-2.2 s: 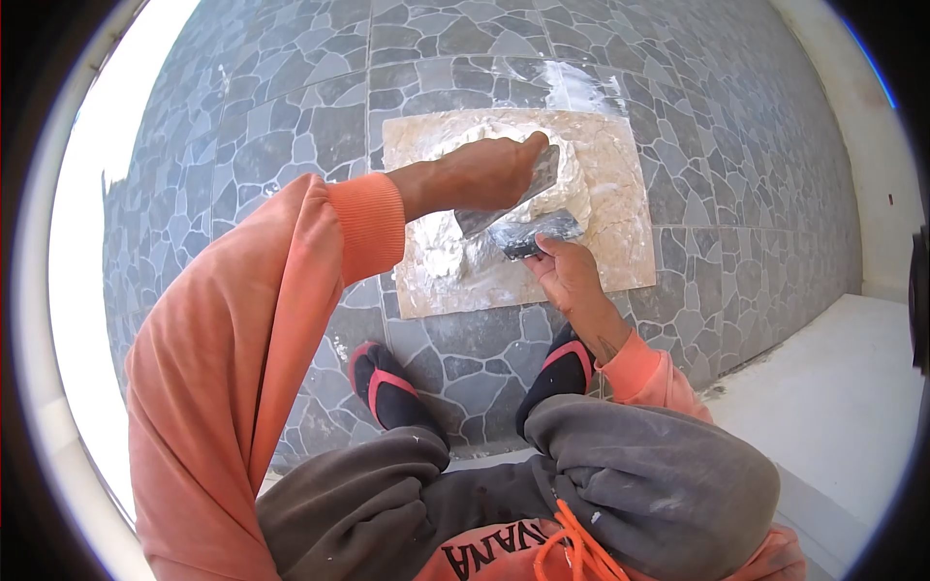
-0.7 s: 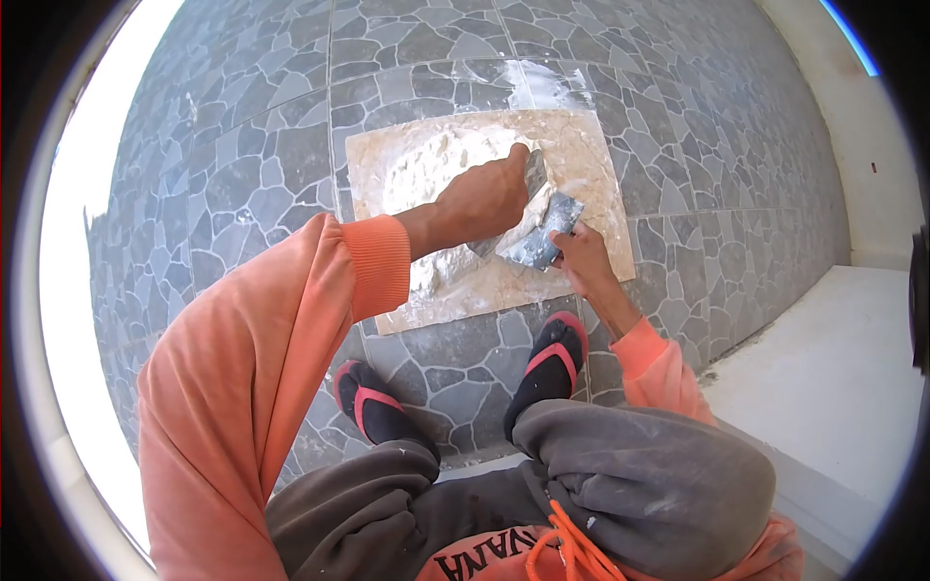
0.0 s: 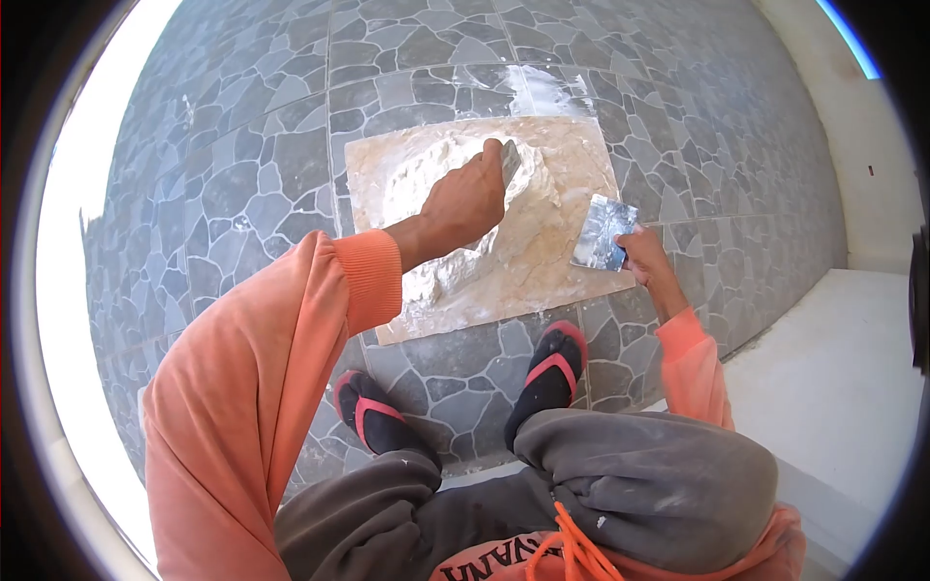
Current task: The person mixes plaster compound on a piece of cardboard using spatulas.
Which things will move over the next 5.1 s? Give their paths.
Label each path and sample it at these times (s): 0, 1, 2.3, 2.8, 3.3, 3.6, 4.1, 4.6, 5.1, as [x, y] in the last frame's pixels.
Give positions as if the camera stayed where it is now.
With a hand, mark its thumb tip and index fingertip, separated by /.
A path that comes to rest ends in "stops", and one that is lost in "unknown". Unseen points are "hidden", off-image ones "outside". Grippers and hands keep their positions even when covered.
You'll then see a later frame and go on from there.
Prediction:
wide gray rectangular scraper: [503, 177] [537, 202] [507, 214] [460, 181] [374, 210] [373, 249] [357, 287] [367, 305] [369, 302]
blue steel scraper with black grip: [604, 234] [549, 224] [525, 232] [593, 213] [533, 209] [543, 181] [578, 145] [505, 146] [505, 134]
mound of white plaster: [458, 215] [458, 215] [458, 215] [458, 215] [458, 215] [450, 190] [443, 200] stops
left hand: [498, 177]/[489, 160] [532, 206]/[527, 186] [496, 210]/[503, 185] [465, 159]/[454, 139] [361, 176]/[342, 152] [357, 228]/[348, 222] [334, 278]/[332, 269] [346, 294]/[342, 285] [344, 289]/[338, 277]
right hand: [614, 235]/[611, 226] [540, 227]/[533, 216] [523, 234]/[517, 222] [601, 214]/[597, 208] [540, 215]/[545, 207] [557, 179]/[559, 175] [589, 140]/[585, 140] [525, 147]/[517, 145] [529, 120]/[526, 116]

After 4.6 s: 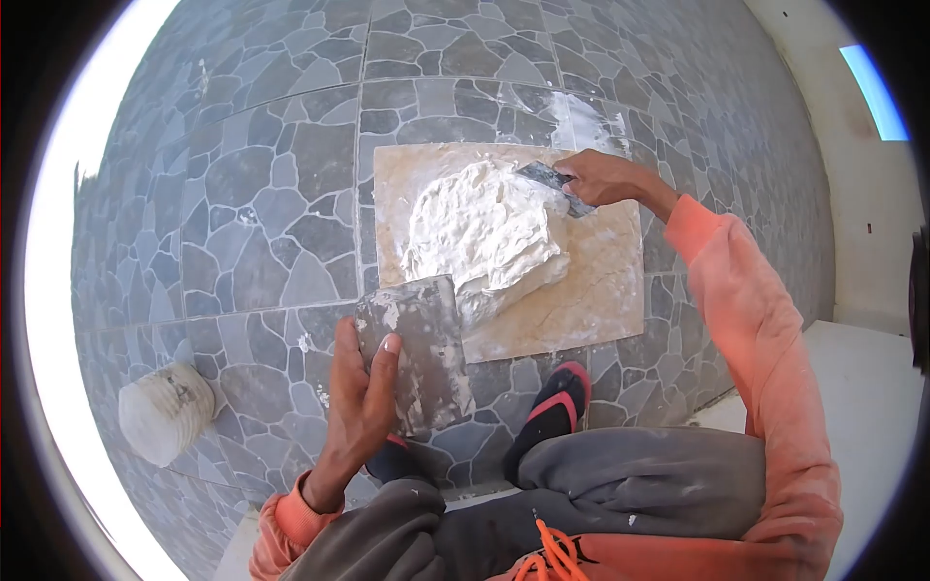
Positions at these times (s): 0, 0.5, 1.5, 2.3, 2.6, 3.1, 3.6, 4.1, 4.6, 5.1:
wide gray rectangular scraper: [411, 354] [412, 351] [391, 365] [369, 347] [346, 351] [330, 357] [432, 271] [568, 256] [535, 238] [512, 258]
blue steel scraper with black grip: [554, 186] [564, 179] [475, 188] [504, 142] [451, 161] [432, 242] [540, 224] [581, 250] [593, 250] [626, 263]
mound of white plaster: [484, 237] [484, 237] [485, 252] [482, 247] [476, 246] [471, 269] [498, 281] stops
left hand: [391, 341]/[381, 327] [387, 335]/[375, 316] [365, 357]/[356, 350] [340, 334]/[334, 324] [321, 341]/[301, 325] [304, 346]/[301, 340] [441, 236]/[421, 188] [575, 236]/[553, 200] [536, 224]/[527, 192] [484, 265]/[489, 256]
right hand: [574, 192]/[565, 186] [593, 171]/[589, 165] [511, 182]/[499, 182] [516, 132]/[512, 126] [457, 146]/[452, 144] [487, 208]/[465, 220] [585, 241]/[570, 226] [584, 245]/[573, 246] [621, 255]/[610, 243] [675, 287]/[666, 264]

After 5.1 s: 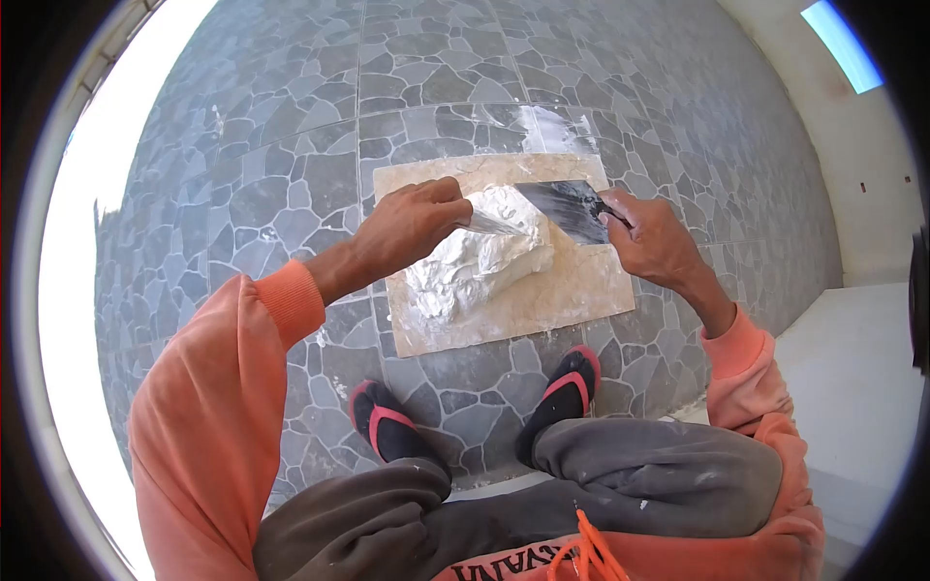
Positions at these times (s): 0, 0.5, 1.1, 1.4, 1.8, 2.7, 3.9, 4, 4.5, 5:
wide gray rectangular scraper: [477, 221] [441, 230] [441, 228] [442, 232] [484, 263] [469, 231] [464, 224] [463, 223] [420, 218] [450, 206]
blue steel scraper with black grip: [567, 209] [532, 259] [526, 259] [518, 269] [501, 231] [532, 216] [496, 337] [475, 338] [436, 317] [456, 301]
left hand: [456, 230]/[458, 220] [413, 244]/[418, 239] [412, 249]/[420, 241] [421, 254]/[428, 248] [450, 277]/[458, 276] [485, 210]/[480, 205] [490, 199]/[488, 184] [487, 199]/[485, 184] [438, 192]/[437, 179] [460, 189]/[467, 173]
right hand: [613, 220]/[602, 205] [584, 276]/[561, 256] [588, 276]/[568, 256] [577, 285]/[556, 267] [565, 249]/[545, 233] [571, 232]/[559, 217] [507, 344]/[509, 339] [479, 348]/[487, 345] [431, 329]/[435, 315] [457, 307]/[461, 294]

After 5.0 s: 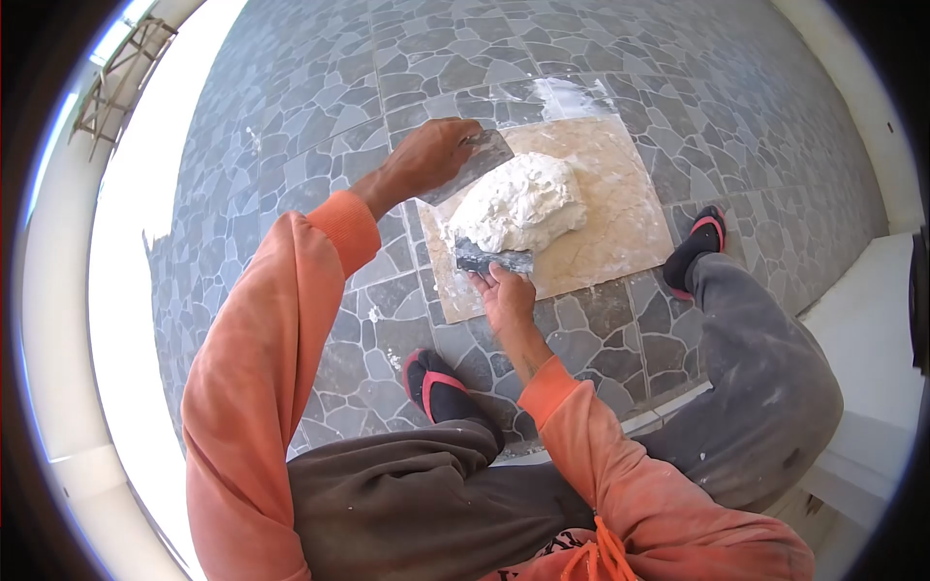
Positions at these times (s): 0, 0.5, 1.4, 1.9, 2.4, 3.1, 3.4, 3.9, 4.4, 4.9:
wide gray rectangular scraper: [468, 166] [516, 185] [530, 183] [504, 148] [468, 140] [463, 130] [525, 153] [537, 171] [515, 152] [509, 159]
blue steel scraper with black grip: [493, 260] [523, 230] [520, 249] [442, 283] [453, 248] [507, 197] [528, 201] [571, 205] [554, 272] [525, 254]
left hand: [473, 148]/[478, 135] [530, 169]/[538, 155] [537, 168]/[541, 159] [514, 138]/[518, 128] [472, 128]/[473, 112] [466, 117]/[470, 102] [540, 138]/[544, 123] [544, 155]/[552, 148] [529, 136]/[527, 125] [520, 140]/[526, 132]
right hand: [493, 265]/[497, 253] [522, 233]/[521, 221] [522, 262]/[521, 250] [439, 292]/[434, 300] [450, 258]/[451, 254] [512, 203]/[511, 197] [535, 198]/[531, 197] [591, 209]/[584, 208] [572, 274]/[569, 270] [529, 258]/[528, 243]

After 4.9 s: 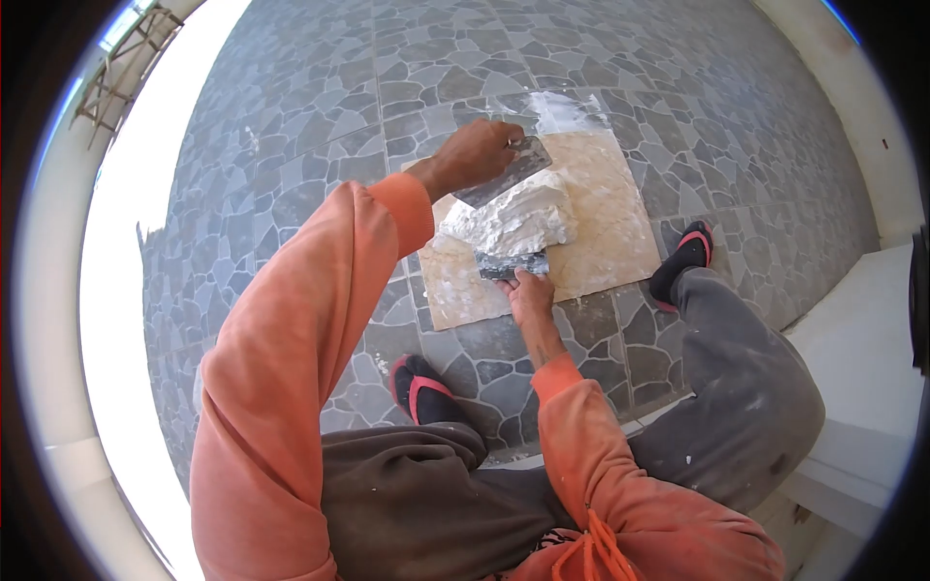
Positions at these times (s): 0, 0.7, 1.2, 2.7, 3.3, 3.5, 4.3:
wide gray rectangular scraper: [501, 171] [504, 191] [512, 188] [459, 156] [448, 152] [449, 153] [498, 187]
blue steel scraper with black grip: [513, 264] [514, 233] [516, 214] [477, 228] [494, 188] [517, 191] [536, 211]
mound of white plaster: [511, 218] [503, 219] [503, 217] [507, 206] [487, 210] [490, 206] [522, 172]
left hand: [513, 153]/[519, 146] [520, 176]/[523, 164] [507, 181]/[513, 171] [467, 136]/[471, 122] [448, 133]/[453, 119] [441, 142]/[449, 129] [491, 176]/[479, 168]
right hand: [517, 268]/[517, 254] [518, 230]/[514, 223] [527, 211]/[520, 209] [493, 235]/[491, 226] [524, 181]/[516, 176] [541, 172]/[533, 172] [545, 202]/[544, 209]

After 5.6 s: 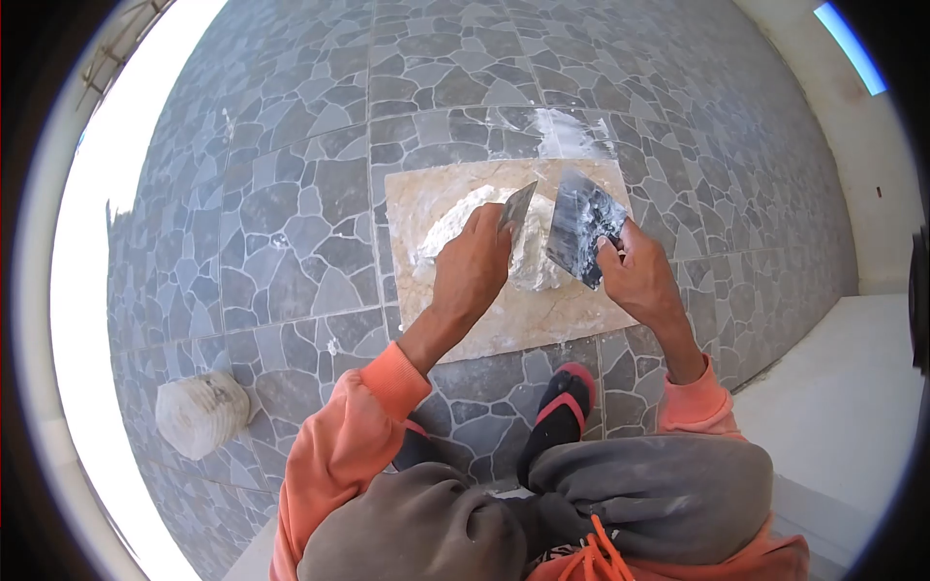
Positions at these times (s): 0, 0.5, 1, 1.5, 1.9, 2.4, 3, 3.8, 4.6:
wide gray rectangular scraper: [514, 215] [511, 225] [529, 245] [515, 201] [527, 208] [465, 177] [423, 213] [414, 220] [408, 215]
blue steel scraper with black grip: [586, 228] [603, 252] [556, 233] [565, 226] [571, 221] [557, 266] [489, 279] [481, 283] [481, 292]
left hand: [508, 232]/[499, 219] [488, 252]/[511, 243] [503, 278]/[526, 270] [495, 207]/[499, 194] [518, 206]/[516, 197] [488, 153]/[485, 142] [437, 185]/[437, 172] [427, 187]/[418, 181] [414, 179]/[404, 177]
right hand: [605, 240]/[603, 225] [651, 268]/[632, 248] [603, 247]/[586, 238] [592, 235]/[584, 230] [599, 231]/[591, 222] [564, 286]/[560, 262] [495, 305]/[493, 283] [473, 306]/[475, 289] [452, 314]/[454, 301]

